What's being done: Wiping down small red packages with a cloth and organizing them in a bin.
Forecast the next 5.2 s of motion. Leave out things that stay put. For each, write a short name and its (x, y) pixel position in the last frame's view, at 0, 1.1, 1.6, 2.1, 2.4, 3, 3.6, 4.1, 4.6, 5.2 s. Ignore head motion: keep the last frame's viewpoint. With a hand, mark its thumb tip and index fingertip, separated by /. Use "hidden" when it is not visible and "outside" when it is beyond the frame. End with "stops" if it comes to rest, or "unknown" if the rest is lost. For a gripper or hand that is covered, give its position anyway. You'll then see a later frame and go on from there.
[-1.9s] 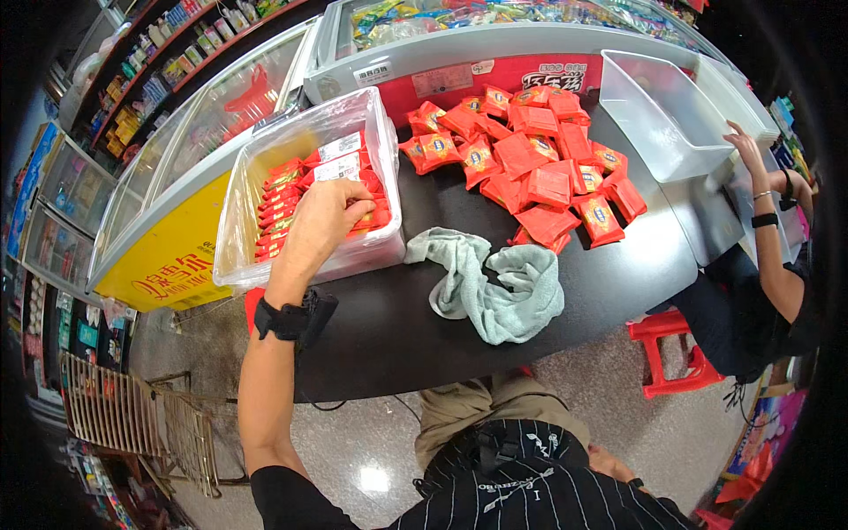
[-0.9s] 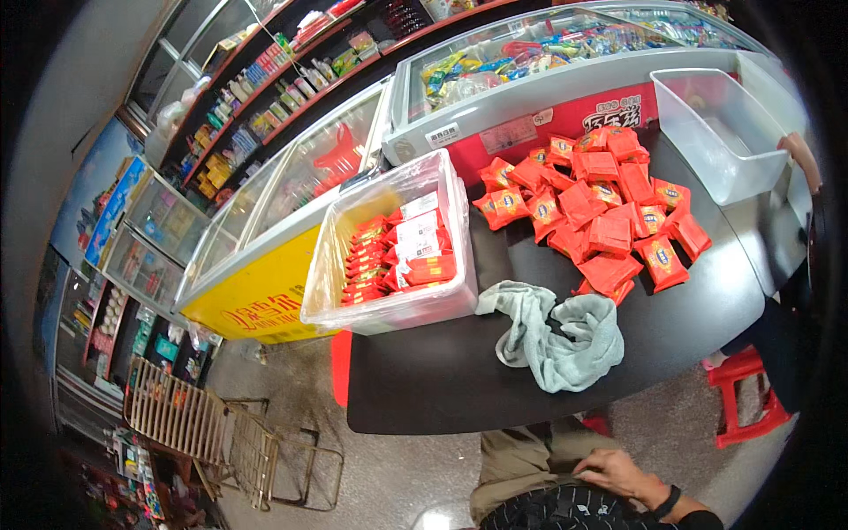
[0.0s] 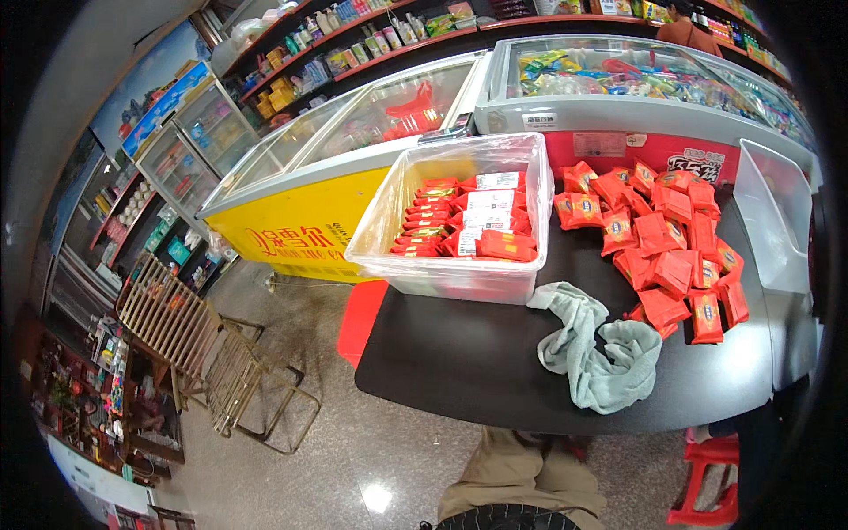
left hand: (436, 502)/(429, 506) (434, 524)/(427, 526) outside outside outside outside outside (514, 524)/(497, 522) (527, 495)/(511, 510) (498, 465)/(505, 478)
right hand: (585, 508)/(583, 498) (554, 489)/(547, 484) (537, 491)/(529, 488) (523, 488)/(516, 487) (545, 496)/(537, 496) (550, 504)/(548, 505) (539, 508)/(535, 505) (532, 490)/(535, 485) (543, 479)/(541, 480) (527, 476)/(520, 481)

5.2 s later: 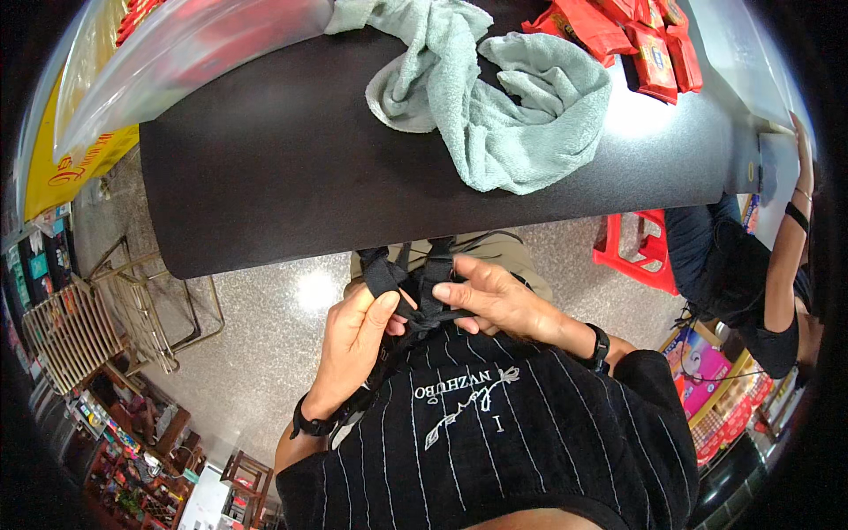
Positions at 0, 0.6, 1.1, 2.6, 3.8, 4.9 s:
left hand: (390, 290)/(408, 297) (435, 304)/(440, 306) (427, 303)/(450, 315) (419, 293)/(435, 317) (492, 315)/(499, 313) (458, 307)/(460, 304)
right hand: (436, 289)/(430, 291) (446, 274)/(447, 275) (594, 182)/(575, 182) (523, 294)/(496, 286) (532, 274)/(515, 260) (479, 344)/(479, 318)

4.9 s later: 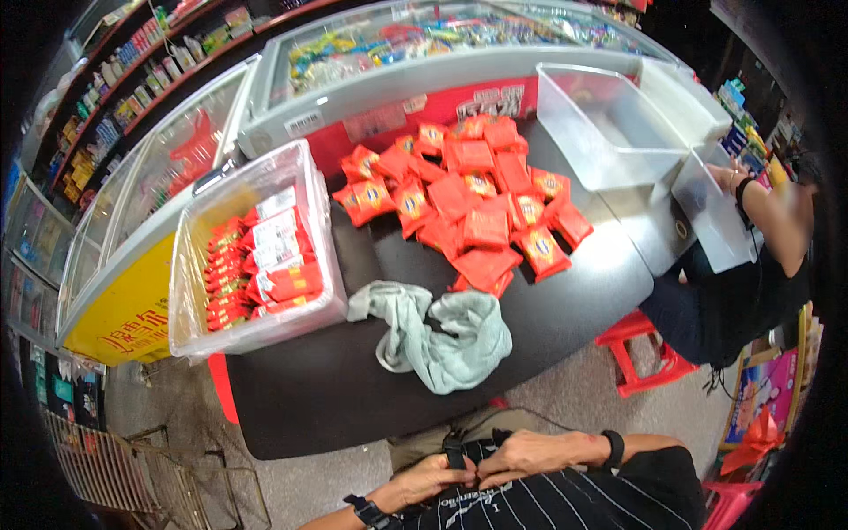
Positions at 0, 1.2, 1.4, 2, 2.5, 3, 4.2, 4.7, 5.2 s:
left hand: (471, 470)/(475, 469) (479, 461)/(467, 440) (477, 461)/(471, 440) (451, 472)/(467, 465) (442, 465)/(457, 463) (427, 440)/(442, 444) outside/(410, 508) (404, 522)/(418, 522) outside
right hand: (486, 485)/(486, 471) (487, 457)/(487, 457) (489, 455)/(488, 457) (487, 447)/(490, 450) (478, 463)/(467, 462) (470, 468)/(464, 470) (491, 445)/(478, 437) (501, 456)/(489, 447) (513, 453)/(499, 446)

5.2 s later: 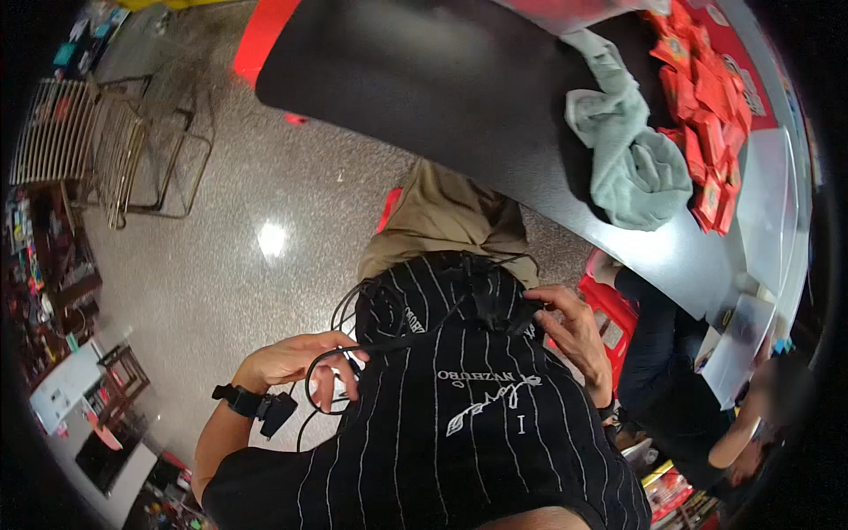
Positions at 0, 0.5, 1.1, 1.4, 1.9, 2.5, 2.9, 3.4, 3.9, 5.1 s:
pale green cloth: (625, 148) (625, 148) (625, 148) (625, 148) (625, 148) (606, 174) (599, 178) (599, 175) (633, 188) (633, 188)
small red package: (635, 3) (635, 3) (635, 3) (635, 3) (635, 3) outside outside (586, 22) (614, 92) (614, 92)
small red package: hidden hidden hidden hidden hidden hidden hidden (567, 1) (610, 39) (602, 43)
small red package: (667, 52) (667, 52) (667, 52) (667, 52) (667, 52) (667, 52) (667, 52) (637, 70) (650, 75) (650, 75)
left hand: (332, 346)/(363, 351) (305, 370)/(318, 386) (298, 293)/(312, 312) (351, 278)/(362, 287) (516, 175)/(531, 168) (662, 34)/(659, 4) (630, 12)/outside (612, 48)/(599, 10) (609, 118)/(621, 57) (466, 114)/(476, 89)
right hand: (539, 314)/(531, 294) (490, 337)/(486, 309) (522, 265)/(521, 250) (534, 280)/(533, 267) (593, 188)/(632, 140) (550, 147)/(568, 128) (549, 157)/(568, 141) (564, 154)/(584, 136) (642, 227)/(670, 181) outside

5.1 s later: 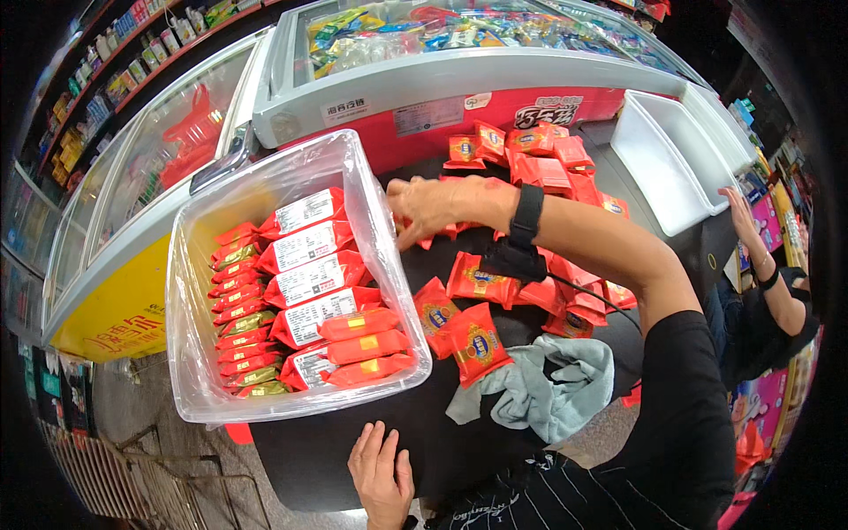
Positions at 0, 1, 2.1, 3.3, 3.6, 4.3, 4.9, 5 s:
bunch of small red packages: hidden hidden (505, 170) (515, 159) (518, 294) (508, 305) stops
small red package: hidden (438, 187) (437, 177) (437, 177) (437, 177) (437, 177) (422, 162) (417, 174)
small red package: hidden hidden (479, 165) (479, 165) (479, 165) (456, 164) (414, 153) (406, 164)
right hand: (397, 249)/(385, 217) (445, 188)/(443, 158) (507, 133)/(520, 125) (518, 158)/(505, 119) (517, 316)/(480, 237) (465, 177)/(447, 134) (409, 166)/(433, 149) (398, 176)/(423, 145)

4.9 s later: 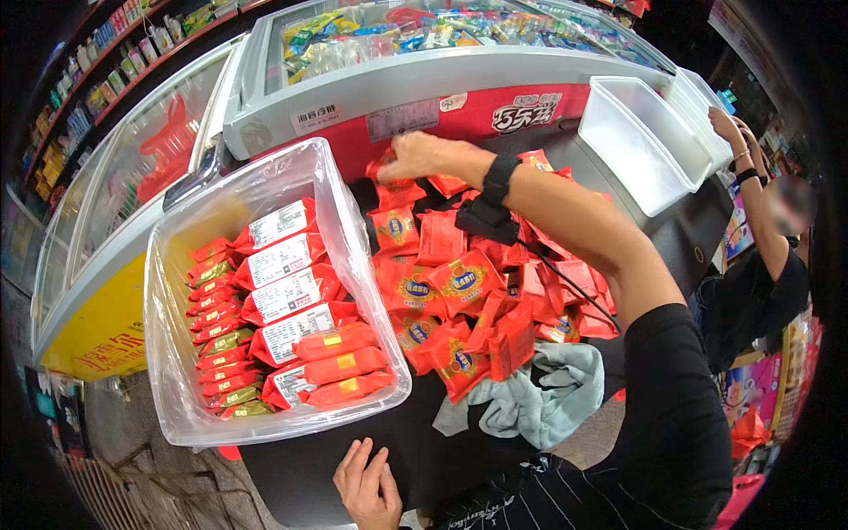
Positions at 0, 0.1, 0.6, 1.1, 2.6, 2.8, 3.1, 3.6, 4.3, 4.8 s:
pale green cloth: (537, 395) (537, 395) (537, 395) (537, 395) (539, 390) (541, 384) (535, 385) (543, 397) (523, 395) (512, 408)
small red package: (391, 175) (386, 187) (412, 168) (446, 459) (432, 432) (429, 421) (420, 410) (401, 414) stops
small red package: (384, 164) (376, 176) (391, 145) (428, 429) (406, 427) (404, 425) (397, 422) (430, 466) (425, 465) hidden
left hand: (383, 465)/(383, 450) (382, 469)/(382, 454) (380, 463)/(382, 449) (376, 460)/(374, 446) (414, 439)/(402, 408) (400, 434)/(388, 399) (389, 428)/(376, 394) (413, 471)/(406, 442) (436, 459)/(398, 443) (425, 460)/(395, 447)
right hand: (379, 178)/(404, 159) (368, 188)/(394, 155) (389, 170)/(402, 138) (461, 428)/(412, 401) (514, 390)/(504, 384) (576, 352)/(557, 341) (578, 329)/(561, 324) (513, 396)/(499, 389) (439, 440)/(422, 412) (446, 477)/(414, 468)

